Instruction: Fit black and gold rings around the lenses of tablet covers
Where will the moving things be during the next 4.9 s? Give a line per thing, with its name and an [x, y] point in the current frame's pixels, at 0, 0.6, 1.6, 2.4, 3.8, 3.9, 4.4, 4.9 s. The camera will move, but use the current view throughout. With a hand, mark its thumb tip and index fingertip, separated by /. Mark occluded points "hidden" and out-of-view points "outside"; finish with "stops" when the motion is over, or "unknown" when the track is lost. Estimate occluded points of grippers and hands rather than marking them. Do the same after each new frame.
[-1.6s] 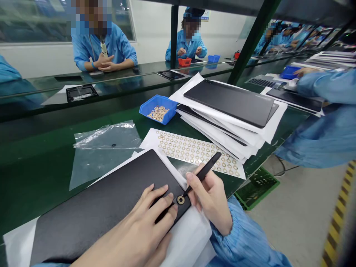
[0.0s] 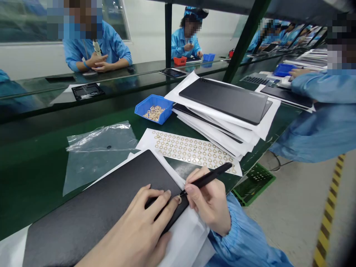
black tweezers: [207, 178] [188, 95] [137, 102] [112, 137] [115, 129] [115, 131] [115, 134] [115, 134]
small gold ring: [179, 199] [162, 121] hidden hidden hidden hidden hidden hidden
clear plastic sheet: [100, 154] [100, 154] [104, 152] [102, 150] [104, 128] [102, 127] [106, 130] [104, 130]
left hand: [167, 228]/[181, 201] [165, 234]/[172, 206] [72, 161]/[57, 172] [90, 159]/[76, 152] [104, 132]/[108, 132] stops
right hand: [186, 185]/[189, 187] [173, 101]/[175, 108] [129, 106]/[132, 110] [113, 141]/[116, 144] [117, 133]/[113, 134] [117, 134]/[113, 135] [114, 138]/[114, 141] [113, 137]/[115, 144]

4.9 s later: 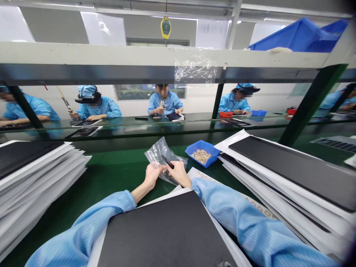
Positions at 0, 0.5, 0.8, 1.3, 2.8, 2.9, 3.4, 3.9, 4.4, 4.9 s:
black tweezers: [169, 163] [173, 161] [170, 163] [168, 166] [237, 241] [238, 241] [237, 252] [240, 245] [244, 248] [257, 258]
clear plastic sheet: [163, 158] [163, 158] [163, 158] [163, 158] [161, 165] stops
small black lens ring: hidden [167, 166] [167, 166] hidden outside outside outside outside outside outside
left hand: [162, 161]/[163, 161] [162, 161]/[163, 161] [162, 161]/[163, 161] [163, 161]/[164, 162] [153, 177]/[146, 182] stops
right hand: [168, 165]/[167, 171] [170, 165]/[168, 168] [169, 166]/[166, 166] [169, 167]/[167, 168] [230, 265]/outside [230, 264]/outside [232, 265]/outside [226, 264]/[233, 261] [231, 262]/[235, 260] [229, 261]/[239, 261]

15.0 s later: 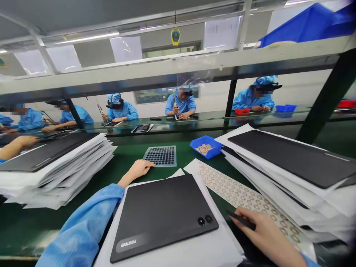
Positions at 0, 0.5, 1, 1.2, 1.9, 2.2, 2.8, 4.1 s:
black tweezers: [243, 221] [180, 155] [166, 164] [165, 165] [165, 158] [167, 158] [167, 158] [179, 152]
sheet of black rings with clear film: [160, 156] [164, 157] [169, 155] [171, 155] [174, 153] [175, 153] [175, 154] [174, 156]
left hand: [153, 168]/[154, 166] [160, 168]/[163, 168] [148, 156]/[149, 159] [154, 161]/[154, 164] [163, 164]/[163, 167] [163, 164]/[163, 167] [163, 164]/[162, 167] [163, 167]/[162, 167]
right hand: [233, 218]/[240, 229] [177, 159]/[184, 161] [168, 165]/[164, 165] [169, 167]/[164, 166] [159, 166]/[160, 163] [159, 166]/[161, 163] [160, 166]/[162, 165] [179, 154]/[179, 154]

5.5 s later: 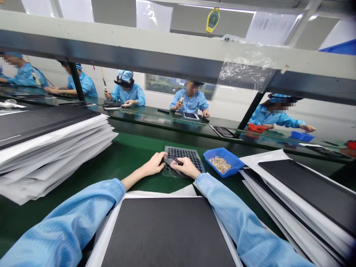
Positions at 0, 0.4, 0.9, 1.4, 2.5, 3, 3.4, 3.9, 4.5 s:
black tweezers: [176, 161] [171, 173] [166, 173] [167, 174] [177, 163] [188, 159] stops
left hand: [164, 163]/[169, 158] [161, 162]/[169, 164] [165, 165]/[169, 165] [163, 179]/[169, 178] [165, 179]/[170, 173] [165, 179]/[170, 176] [167, 177]/[169, 178] [166, 177]/[168, 181] [165, 180]/[169, 180]
right hand: [171, 165]/[173, 169] [172, 174]/[166, 172] [170, 174]/[165, 175] [171, 174]/[168, 176] [173, 166]/[171, 170] [185, 159]/[186, 163] [185, 159]/[186, 162] [188, 159]/[189, 159] [187, 159]/[190, 162]

